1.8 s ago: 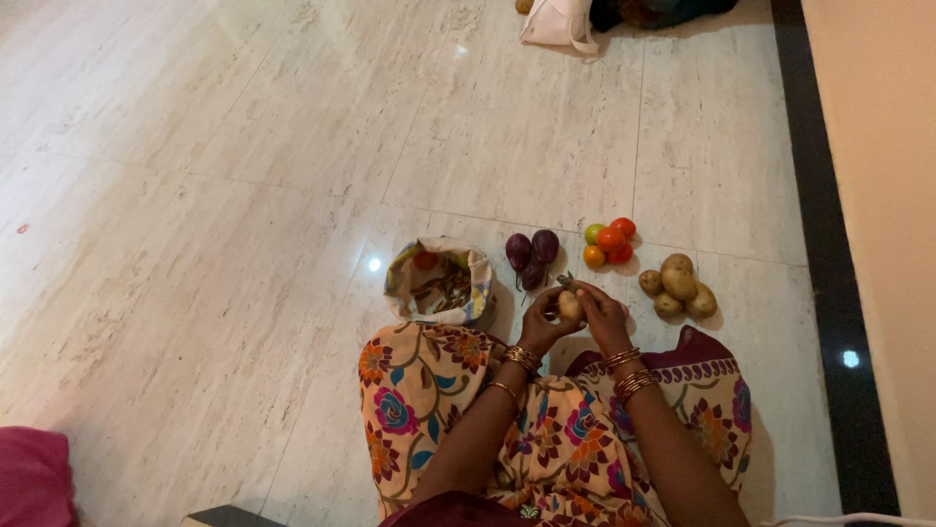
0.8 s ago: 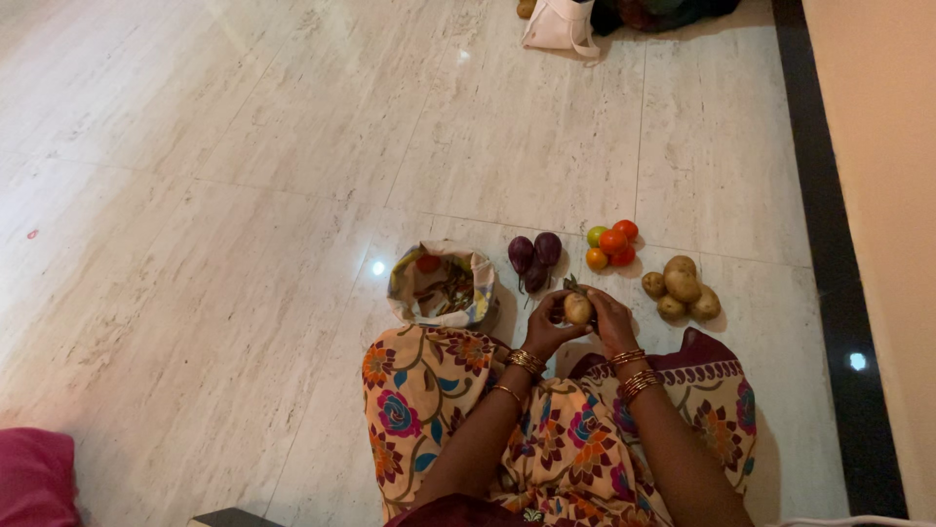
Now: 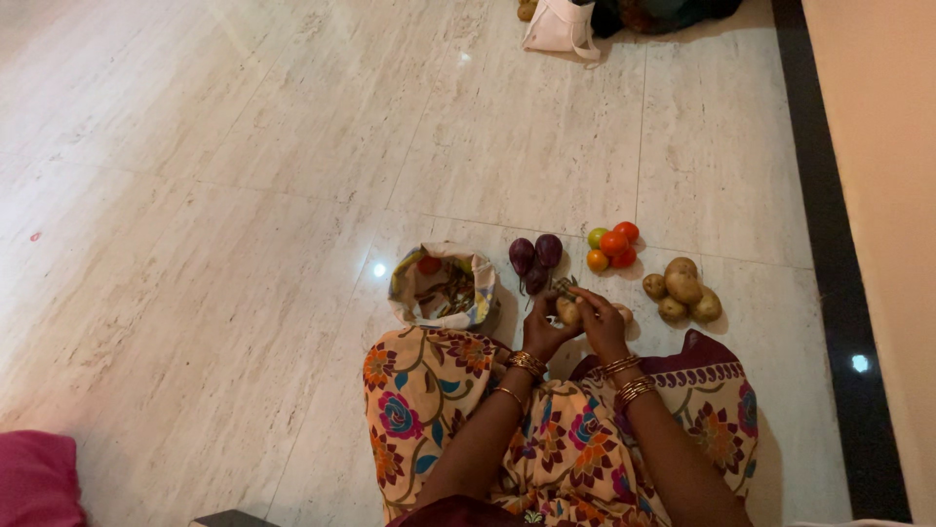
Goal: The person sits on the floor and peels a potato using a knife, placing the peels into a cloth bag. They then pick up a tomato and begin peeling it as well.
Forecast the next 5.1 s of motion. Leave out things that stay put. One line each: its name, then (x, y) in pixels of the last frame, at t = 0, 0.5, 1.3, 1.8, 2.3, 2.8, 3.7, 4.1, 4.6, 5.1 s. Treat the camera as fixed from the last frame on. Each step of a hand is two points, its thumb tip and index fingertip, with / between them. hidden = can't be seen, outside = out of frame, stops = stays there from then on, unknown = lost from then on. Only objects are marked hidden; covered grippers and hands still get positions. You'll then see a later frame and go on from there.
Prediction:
small potato: (567, 310) (546, 303) (561, 305) (562, 306) (544, 296) (572, 311) (583, 317) (553, 300) (571, 314) (544, 300)
left hand: (582, 324)/(559, 294) (561, 310)/(539, 295) (576, 317)/(550, 294) (577, 317)/(554, 291) (560, 302)/(536, 286) (587, 326)/(567, 296) (596, 335)/(585, 304) (569, 309)/(545, 289) (587, 329)/(569, 299) (561, 307)/(534, 290)

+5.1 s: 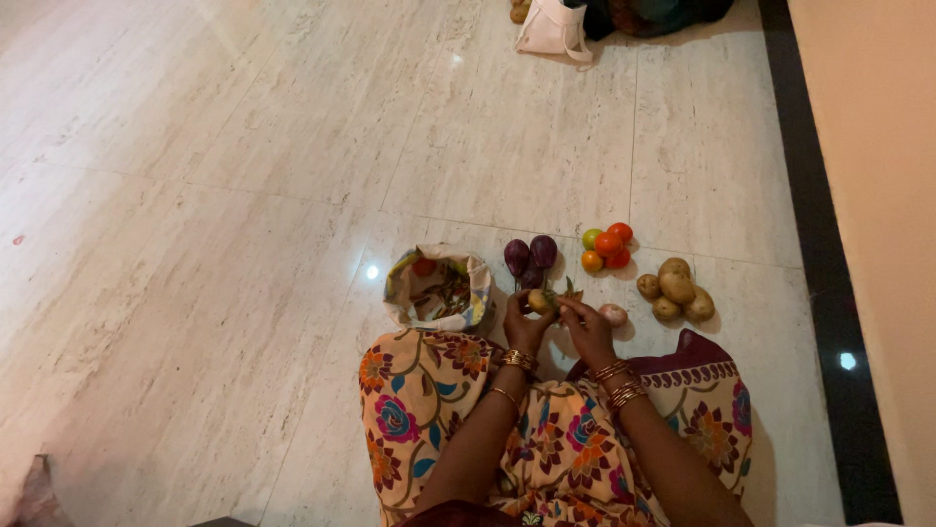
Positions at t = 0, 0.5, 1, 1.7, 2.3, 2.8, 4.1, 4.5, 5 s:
small potato: (540, 302) (573, 314) (532, 300) (553, 308) (567, 313) (536, 310) (552, 325) (543, 313) (550, 320)
left hand: (556, 308)/(529, 291) (587, 330)/(566, 299) (551, 309)/(525, 292) (570, 319)/(543, 296) (583, 329)/(559, 299) (552, 317)/(532, 299) (565, 336)/(551, 313) (556, 324)/(537, 303) (563, 331)/(548, 307)
right hand: (562, 308)/(557, 297) (582, 297)/(572, 293) (552, 314)/(548, 303) (571, 309)/(570, 298) (581, 300)/(574, 294) (555, 321)/(554, 312) (561, 310)/(557, 303) stops

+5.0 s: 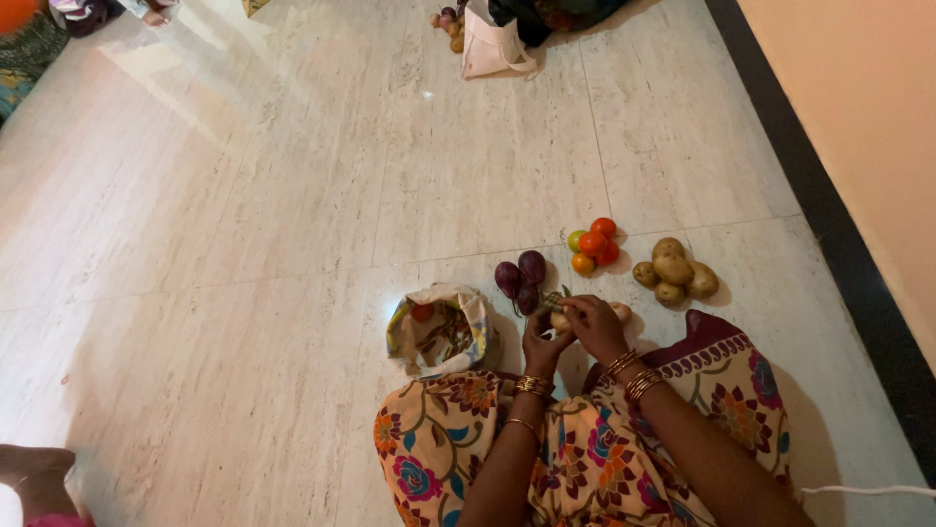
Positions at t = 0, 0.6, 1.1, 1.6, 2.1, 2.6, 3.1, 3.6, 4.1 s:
left hand: (575, 327)/(556, 307) (558, 321)/(535, 309) (583, 333)/(563, 307) (561, 324)/(540, 307) (578, 329)/(559, 303) (557, 322)/(538, 305) (578, 330)/(562, 303) (561, 318)/(540, 299) (568, 325)/(549, 302)

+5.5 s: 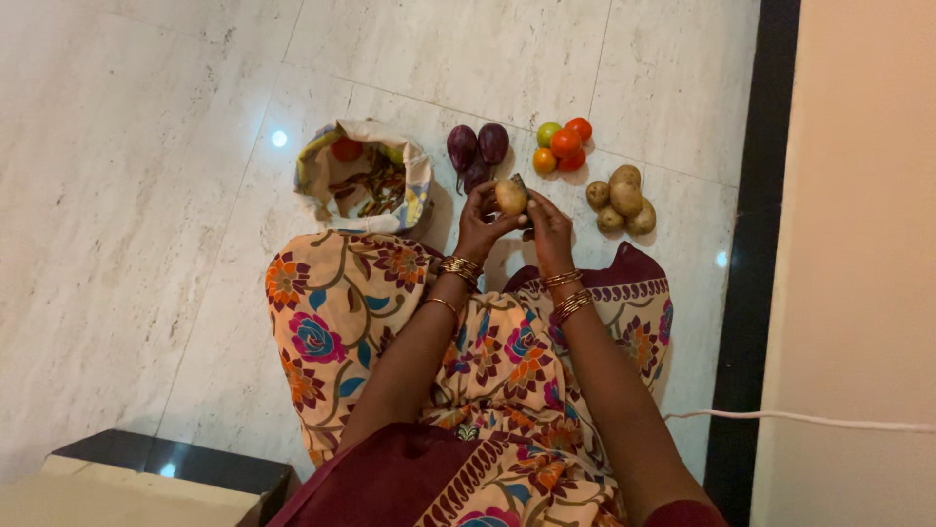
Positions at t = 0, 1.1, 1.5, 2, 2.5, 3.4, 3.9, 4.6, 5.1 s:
small potato: (509, 198) (490, 177) (514, 195) (489, 184) (510, 198) (499, 195) (504, 193) (516, 203) (481, 195)
green checked cloth: (519, 186) (506, 180) (516, 177) (506, 185) (516, 180) (514, 186) (520, 192) (521, 184) (497, 192)
left hand: (523, 220)/(502, 183) (509, 195)/(480, 168) (525, 215)/(505, 180) (507, 199)/(479, 174) (522, 215)/(501, 182) (513, 209)/(491, 181) (523, 211)/(493, 177) (528, 224)/(508, 184) (505, 210)/(479, 184)
right hand: (533, 202)/(526, 190) (519, 191)/(516, 177) (529, 191)/(524, 175) (514, 199)/(512, 181) (530, 193)/(526, 178) (517, 206)/(517, 186) (528, 192)/(524, 184) (535, 189)/(528, 183) (504, 213)/(504, 194)

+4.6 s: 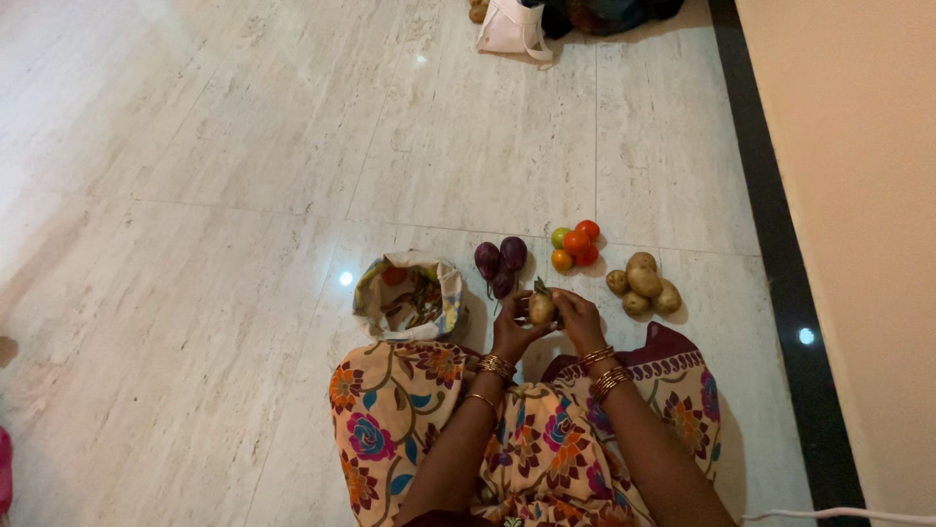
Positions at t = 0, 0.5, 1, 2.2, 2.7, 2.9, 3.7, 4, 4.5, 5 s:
small potato: (541, 309) (512, 306) (539, 310) (519, 293) (553, 320) (542, 316) (544, 317) (512, 305) (541, 317) (512, 305)
green checked cloth: (543, 293) (520, 300) (537, 293) (531, 290) (546, 297) (539, 297) (539, 300) (525, 297) (539, 298) (525, 299)
left hand: (553, 325)/(531, 293) (534, 316)/(509, 298) (557, 327)/(532, 299) (531, 300)/(512, 287) (565, 337)/(549, 307) (555, 331)/(535, 304) (556, 333)/(538, 305) (529, 316)/(510, 298) (551, 333)/(534, 304) (527, 315)/(507, 293)
right hand: (555, 295)/(549, 291) (528, 316)/(526, 301) (553, 293)/(545, 290) (540, 301)/(537, 287) (558, 295)/(546, 296) (550, 302)/(546, 295) (553, 300)/(542, 302) (531, 314)/(529, 300) (549, 301)/(542, 294) (534, 313)/(531, 299)

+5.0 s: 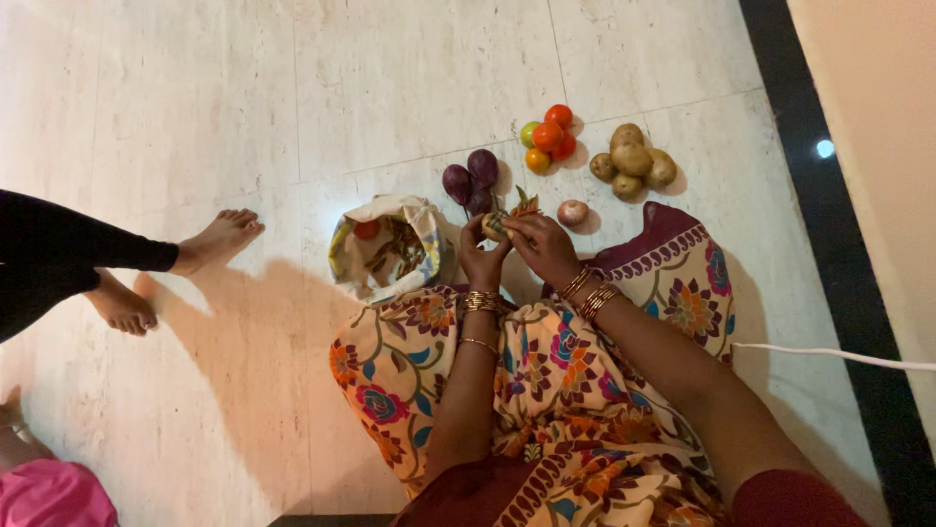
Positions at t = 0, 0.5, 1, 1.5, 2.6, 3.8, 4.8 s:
small potato: (493, 227) (516, 228) (487, 218) (521, 228) (602, 183) (617, 181) hidden
green checked cloth: (499, 222) (511, 208) (500, 215) (517, 207) (725, 123) (708, 126) (611, 186)
left hand: (511, 233)/(484, 215) (532, 241)/(504, 213) (509, 229)/(476, 208) (538, 242)/(506, 213) (618, 194)/(591, 170) (596, 201)/(575, 176) (402, 243)/(397, 241)
right hand: (512, 234)/(505, 220) (524, 215)/(518, 205) (511, 233)/(505, 218) (529, 207)/(520, 206) (748, 131)/(730, 130) (735, 128)/(714, 129) (628, 183)/(619, 181)

